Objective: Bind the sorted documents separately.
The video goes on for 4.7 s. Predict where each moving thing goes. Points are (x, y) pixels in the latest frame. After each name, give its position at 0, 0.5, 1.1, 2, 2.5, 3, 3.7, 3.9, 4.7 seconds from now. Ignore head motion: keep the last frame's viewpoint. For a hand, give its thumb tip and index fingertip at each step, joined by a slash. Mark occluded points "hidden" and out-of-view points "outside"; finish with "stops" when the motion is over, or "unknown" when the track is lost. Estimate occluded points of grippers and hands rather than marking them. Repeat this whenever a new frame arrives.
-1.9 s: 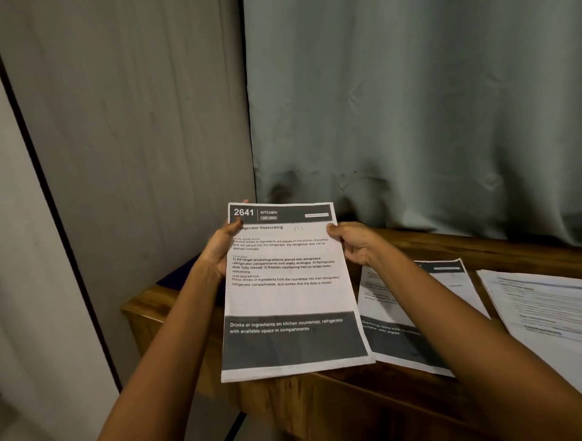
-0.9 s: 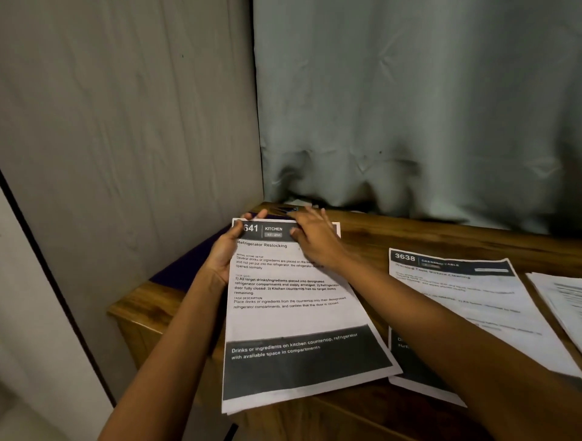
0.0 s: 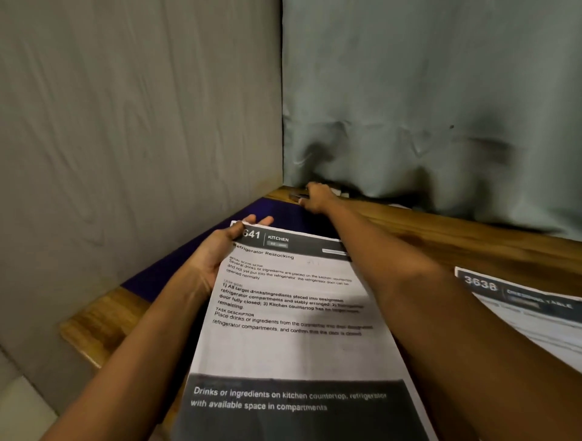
document set headed 2641 Kitchen: (296, 318) (297, 320) (319, 368) (320, 397) (319, 385) (317, 380) (311, 385) (313, 391) (313, 354)
small blue and silver stapler: (299, 197) (313, 176) (326, 163) (277, 214) (276, 221) (263, 219) (259, 216) (259, 215) (365, 216)
left hand: (246, 224)/(258, 219) (250, 223)/(262, 218) (248, 218)/(267, 212) (237, 222)/(263, 210) (238, 239)/(238, 223) (231, 235)/(238, 224) (253, 250)/(245, 244) (252, 243)/(245, 242) (247, 254)/(249, 250)
right hand: (298, 201)/(309, 192) (320, 187)/(320, 187) (318, 163)/(316, 160) (277, 207)/(274, 204) (278, 211)/(272, 211) (263, 216)/(258, 207) (259, 217)/(254, 205) (262, 219)/(254, 206) (358, 213)/(364, 206)

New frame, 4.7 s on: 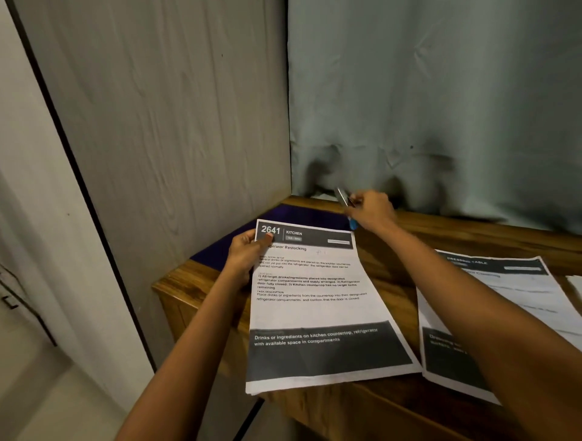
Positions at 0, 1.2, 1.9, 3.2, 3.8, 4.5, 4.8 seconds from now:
document set headed 2641 Kitchen: (316, 293) (305, 255) (296, 263) (307, 274) stops
small blue and silver stapler: (347, 208) hidden (372, 244) (372, 244) (372, 244) hidden hidden
document set headed 3638 Dressing Table: (505, 309) (505, 309) (505, 309) (486, 312) (479, 294) (458, 216) (459, 219)
left hand: (271, 236)/(272, 235) (251, 214)/(255, 219) (246, 257)/(243, 255) (450, 295)/(439, 286) (445, 284)/(441, 271) (429, 220)/(413, 202) (428, 180)/(427, 172)
right hand: (345, 208)/(350, 203) (353, 255)/(337, 248) (336, 261)/(333, 252) (534, 313)/(551, 301) (535, 301)/(565, 294) (539, 228)/(527, 218) (547, 224)/(530, 215)

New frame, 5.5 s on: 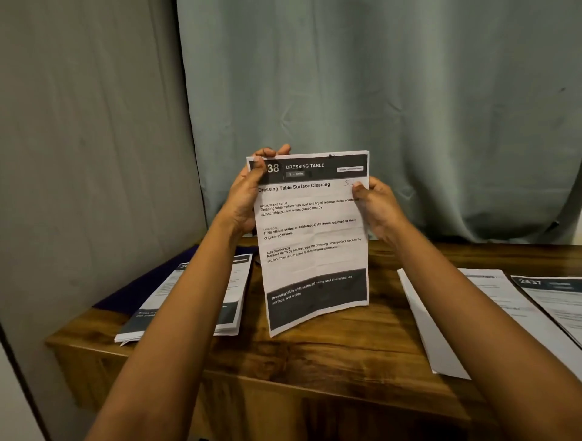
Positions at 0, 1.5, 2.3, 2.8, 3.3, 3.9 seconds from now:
small blue and silver stapler: hidden hidden (265, 265) (280, 267) (301, 247) (297, 254)
document set headed 3638 Dressing Table: (313, 238) (316, 329) (323, 351) (323, 351) (322, 353) (319, 352)
left hand: (267, 155)/(277, 157) (258, 250)/(262, 250) (266, 278)/(271, 278) (268, 277)/(275, 277) (271, 275)/(277, 277) (265, 280)/(270, 273)
right hand: (350, 186)/(343, 181) (331, 250)/(329, 259) (277, 265)/(264, 257) (284, 271)/(286, 266) (299, 250)/(299, 243) (297, 257)/(295, 249)

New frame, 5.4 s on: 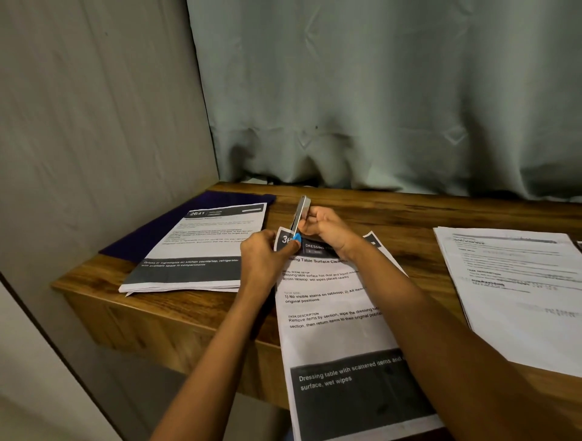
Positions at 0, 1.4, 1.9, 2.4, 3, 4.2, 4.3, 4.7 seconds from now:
small blue and silver stapler: (299, 220) hidden hidden (370, 231) stops
document set headed 3638 Dressing Table: (338, 314) (336, 301) (327, 242) (267, 238) (237, 251) stops
white document set with scribbled-out text: (523, 286) (523, 286) (523, 286) (523, 286) (523, 286) (515, 283) (514, 282) (507, 284)
left hand: (296, 239)/(289, 243) (276, 223)/(261, 220) (268, 202)/(272, 208) (222, 236)/(211, 223) (195, 245)/(182, 232) (502, 287)/(477, 265) (506, 285)/(487, 268) (490, 281)/(479, 266)
right hand: (298, 230)/(292, 220) (370, 189)/(357, 215) (376, 249)/(359, 241) (317, 243)/(310, 233) (290, 251)/(288, 244) (570, 289)/outside (575, 291)/outside (578, 296)/outside

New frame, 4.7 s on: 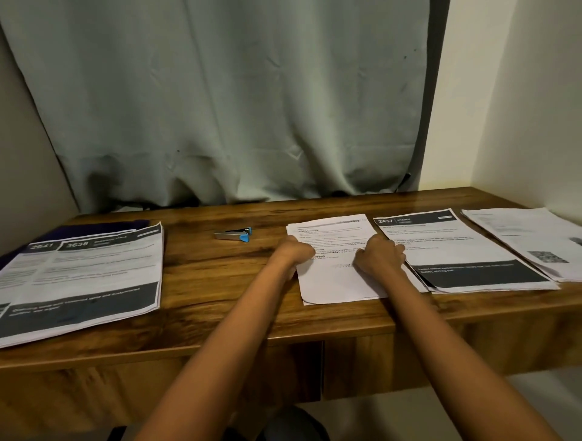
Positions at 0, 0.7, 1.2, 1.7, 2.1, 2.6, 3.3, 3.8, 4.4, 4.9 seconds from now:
white document set with scribbled-out text: (338, 256) (312, 227) (258, 196) (252, 202) (257, 244) (265, 266) (267, 275) (241, 177) (239, 203) (267, 274)
left hand: (311, 253)/(307, 245) (271, 231)/(271, 218) (216, 189)/(211, 179) (212, 165)/(218, 158) (192, 155)/(208, 144) (196, 193)/(208, 185) (197, 210)/(206, 204) (167, 78)/(184, 78) (166, 111)/(172, 112) (204, 203)/(207, 199)
right hand: (363, 252)/(379, 243) (344, 221)/(347, 228) (307, 200)/(296, 193) (295, 158)/(287, 154) (291, 204)/(282, 201) (287, 225)/(283, 227) (287, 236)/(283, 231) (285, 149)/(282, 140) (279, 165)/(273, 160) (287, 215)/(284, 216)

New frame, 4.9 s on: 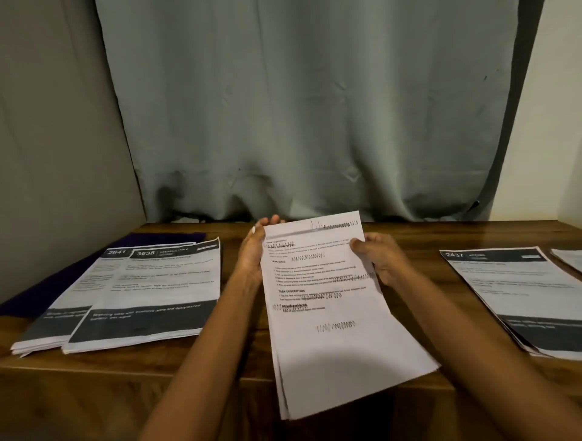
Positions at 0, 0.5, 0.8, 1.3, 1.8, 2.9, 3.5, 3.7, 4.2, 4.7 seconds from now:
left hand: (267, 225)/(271, 221) (268, 238)/(275, 234) (267, 240)/(273, 236) (264, 241)/(270, 236) (264, 237)/(270, 234) (262, 237)/(268, 233) stops
right hand: (350, 242)/(347, 243) (353, 250)/(361, 244) (357, 248)/(364, 247) (352, 255)/(354, 252) (360, 235)/(350, 240) (344, 266)/(341, 254) (343, 269)/(342, 259) (343, 266)/(343, 259) (347, 256)/(344, 246) (350, 250)/(347, 244)

